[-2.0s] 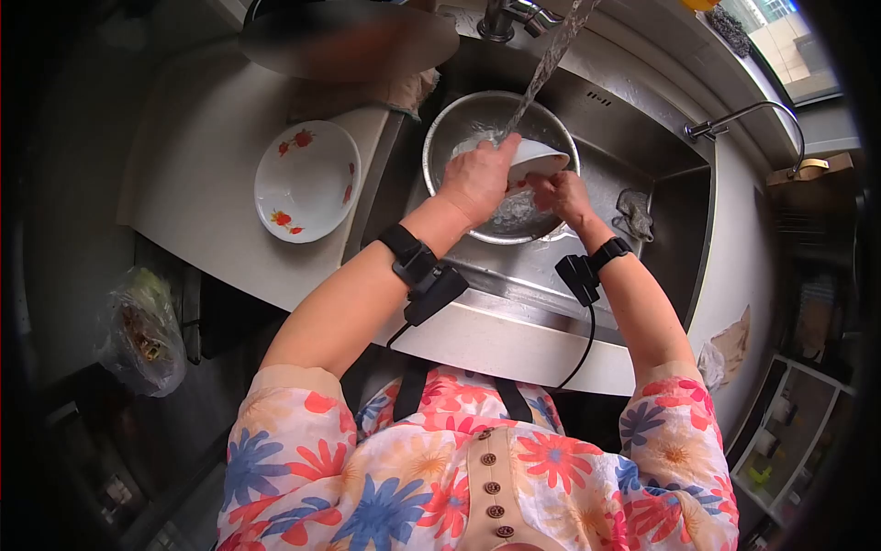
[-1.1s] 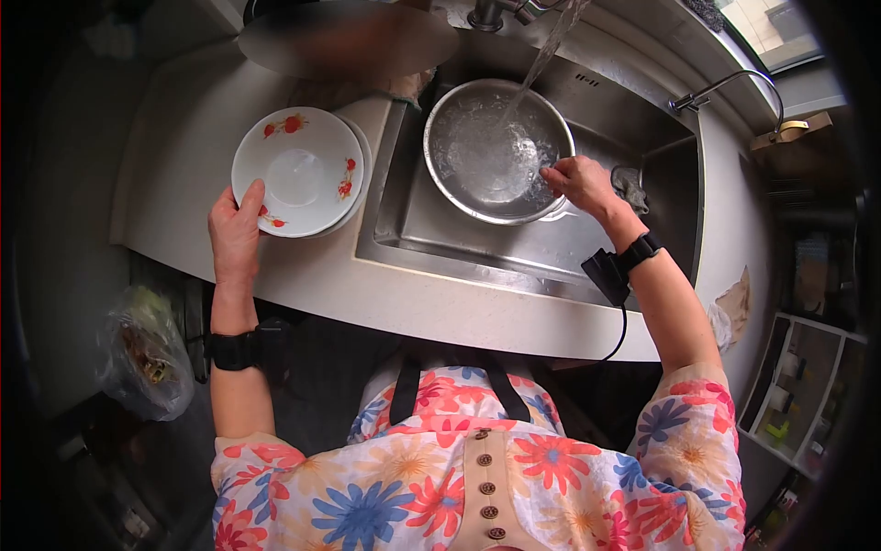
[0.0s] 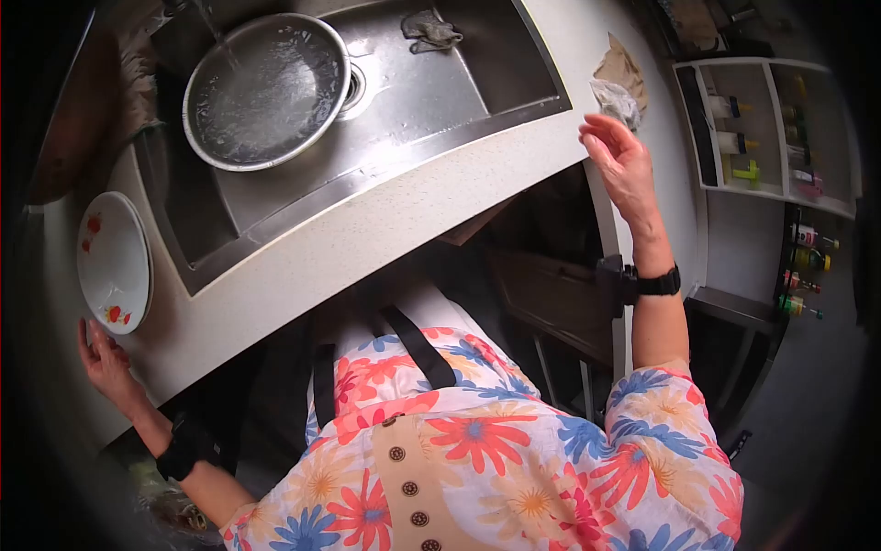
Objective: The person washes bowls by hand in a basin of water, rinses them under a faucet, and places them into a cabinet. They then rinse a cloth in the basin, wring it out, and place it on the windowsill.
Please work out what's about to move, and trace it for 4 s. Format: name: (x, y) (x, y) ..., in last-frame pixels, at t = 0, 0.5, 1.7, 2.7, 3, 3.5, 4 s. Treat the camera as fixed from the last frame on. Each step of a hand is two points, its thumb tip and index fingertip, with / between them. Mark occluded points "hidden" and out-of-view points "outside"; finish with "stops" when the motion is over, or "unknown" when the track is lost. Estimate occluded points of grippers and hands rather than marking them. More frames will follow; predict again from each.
white bowl with red flowers: hidden hidden hidden (283, 276) (230, 200) (211, 175) (240, 130)
white bowl with red flowers: hidden hidden (551, 200) (264, 181) (325, 109) (308, 139) hidden
left hand: (92, 322)/(84, 317) (184, 276)/(166, 258) (182, 264)/(172, 249) (202, 195)/(224, 174) (201, 208)/(200, 182) (187, 209)/(181, 169) (246, 149)/(246, 135)
right hand: (587, 135)/(586, 118) (554, 207)/(549, 204) (561, 225)/(560, 218) (322, 154)/(321, 136) (379, 89)/(365, 72) (332, 129)/(334, 104) (244, 188)/(245, 183)

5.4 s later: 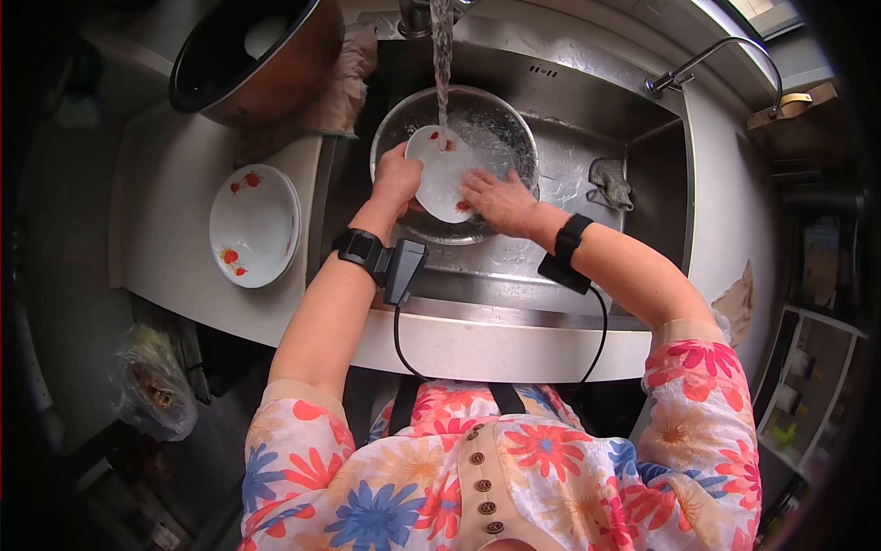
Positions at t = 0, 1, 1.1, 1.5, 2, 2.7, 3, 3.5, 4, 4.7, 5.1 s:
white bowl with red flowers: (445, 174) (469, 146) (488, 142) (448, 174) (423, 185) (245, 239) (262, 239) stops
white bowl with red flowers: hidden hidden hidden hidden hidden (466, 173) (463, 179) (434, 168) (449, 188) (478, 158) (456, 174)
left hand: (419, 167)/(424, 148) (433, 182)/(434, 184) (432, 185)/(431, 193) (432, 189)/(430, 185) (392, 205)/(396, 168) (214, 260)/(211, 255) (232, 259)/(214, 242) (419, 190)/(416, 183) (427, 173)/(432, 158) (453, 194)/(450, 202) (422, 191)/(425, 177)
right hand: (484, 205)/(464, 188) (495, 168)/(493, 169) (514, 164)/(514, 160) (468, 201)/(464, 204) (492, 156)/(495, 144) (507, 163)/(505, 159) (485, 196)/(483, 201) (453, 199)/(450, 201) (456, 159)/(469, 153) (490, 186)/(488, 185) (470, 194)/(473, 201)

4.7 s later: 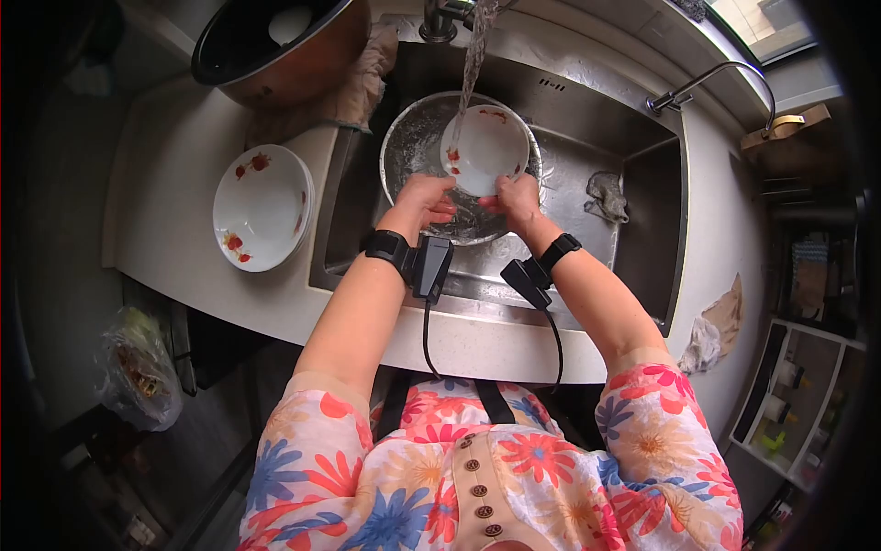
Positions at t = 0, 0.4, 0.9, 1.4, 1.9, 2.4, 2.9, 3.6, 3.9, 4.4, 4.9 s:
white bowl with red flowers: (485, 150) (462, 163) (483, 167) (468, 185) (287, 172) (265, 213) (265, 206) (315, 180) (486, 159) (542, 142) (460, 188)
left hand: (458, 182)/(454, 191) (428, 176)/(431, 164) (428, 177)/(431, 167) (334, 250)/(340, 232) (208, 235)/(224, 220) (242, 226)/(246, 210) (253, 234)/(253, 213) (288, 213)/(286, 186) (426, 152)/(434, 87) (457, 121)/(479, 36) (406, 177)/(414, 187)
right hand: (495, 178)/(492, 178) (474, 184)/(476, 192) (513, 154)/(510, 149) (516, 184)/(490, 156) (318, 170)/(324, 168) (300, 192)/(334, 173) (551, 60)/(557, 50) (480, 116)/(467, 108) (509, 174)/(492, 144) (570, 121)/(583, 56) (511, 198)/(492, 190)

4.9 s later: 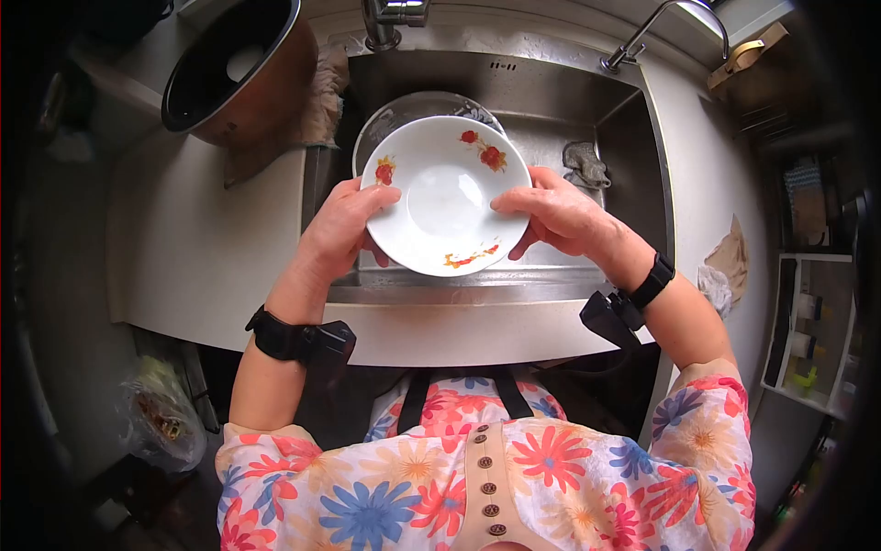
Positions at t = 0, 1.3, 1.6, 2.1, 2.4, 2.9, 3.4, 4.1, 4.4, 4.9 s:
white bowl with red flowers: (446, 196) (602, 292) (639, 214) (665, 248) (679, 268) (679, 268) (679, 268) (679, 268) (679, 268) hidden
wooden cabinet door with edge guard: hidden (593, 226) (593, 226) (593, 226) (597, 223) (623, 242) (640, 263) (686, 283) (689, 279) (700, 287)
wooden cabinet door with black handle: hidden (623, 294) (623, 294) (623, 294) (623, 294) (623, 294) (653, 339) (626, 381) (628, 387) (627, 396)
left hand: (394, 187)/(407, 195) (581, 298)/(561, 292) (541, 316)/(531, 307) (513, 316)/(505, 308) (526, 274)/(522, 254) (560, 274)/(569, 255) (588, 298)/(592, 275) (660, 303)/(670, 281) (676, 296)/(682, 272) (688, 313)/(683, 309)
right hand: (497, 203)/(485, 193) (621, 304)/(616, 292) (643, 232)/(640, 228) (634, 216)/(634, 205) (645, 280)/(643, 281) (676, 305)/(673, 305) (637, 337)/(630, 337) (611, 401)/(603, 393) (617, 402)/(610, 395) (613, 442)/(609, 435)

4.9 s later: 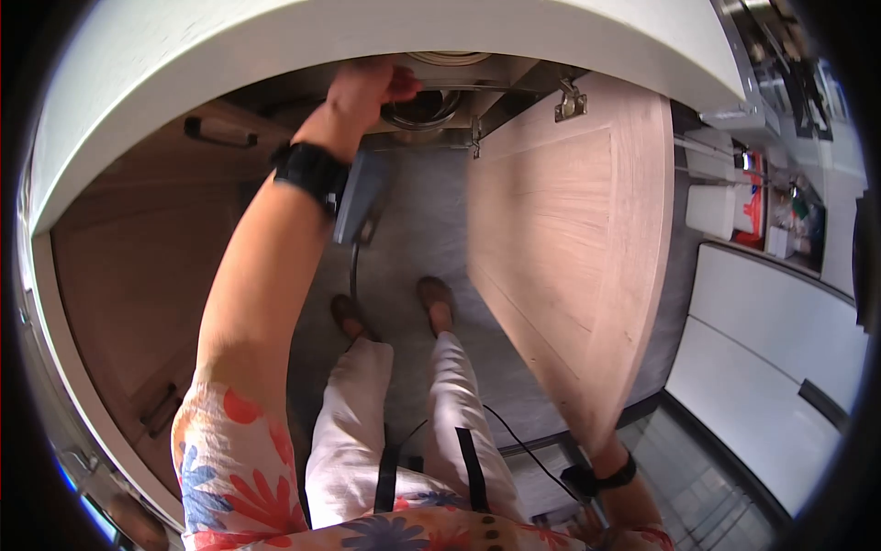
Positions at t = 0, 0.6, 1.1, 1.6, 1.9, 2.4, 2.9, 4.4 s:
large white bowl with red rim: hidden hidden (356, 273) (142, 456) (133, 473) (140, 453) (148, 432) (138, 425)
wooden cabinet door with black handle: (571, 248) (574, 247) (577, 258) (331, 411) (378, 424) outside hidden hidden
left hand: (401, 49)/(406, 52) (402, 46)/(404, 48) (294, 317)/(308, 283) (150, 475)/(139, 454) (153, 501)/(147, 482) (160, 478)/(158, 471) (166, 473)/(168, 460) (130, 459)/(128, 439)
right hand: (593, 389)/(582, 375) (613, 383)/(584, 376) (575, 366)/(553, 352) (350, 453)/(357, 441) (403, 353)/(417, 348) (118, 492)/(128, 473) (139, 427)/(138, 415) (129, 384)/(137, 368)

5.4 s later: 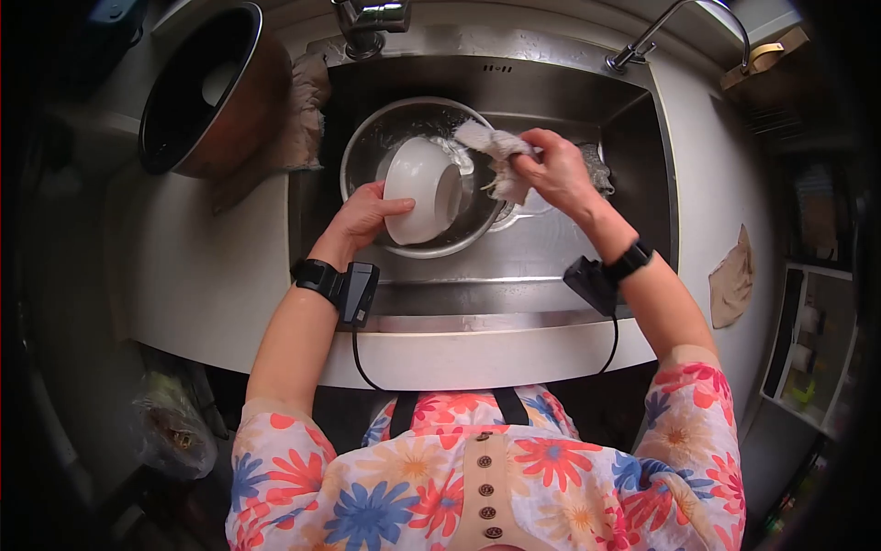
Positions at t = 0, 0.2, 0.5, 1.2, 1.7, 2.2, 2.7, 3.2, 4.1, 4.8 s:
large white bowl with red rim: (421, 190) (408, 184) (398, 191) (402, 218) (420, 171) (420, 190) (407, 189) (409, 182) (432, 177) (419, 171)
white dishcloth: (501, 157) (445, 140) (413, 158) (402, 157) (481, 188) (424, 121) (428, 145) (404, 129) (469, 157) (460, 167)
left hand: (415, 202)/(417, 188) (405, 192)/(407, 176) (400, 196)/(403, 173) (417, 201)/(421, 194) (399, 186)/(414, 167) (418, 176)/(421, 178) (403, 198)/(407, 177) (416, 201)/(418, 181) (438, 207)/(443, 182) (422, 186)/(426, 165)
right hand: (521, 156)/(520, 142) (453, 164)/(453, 152) (430, 170)/(430, 156) (407, 179)/(415, 155) (457, 140)/(440, 155) (414, 136)/(428, 141) (440, 139)/(440, 149) (408, 129)/(414, 140) (453, 131)/(448, 138) (444, 135)/(444, 152)

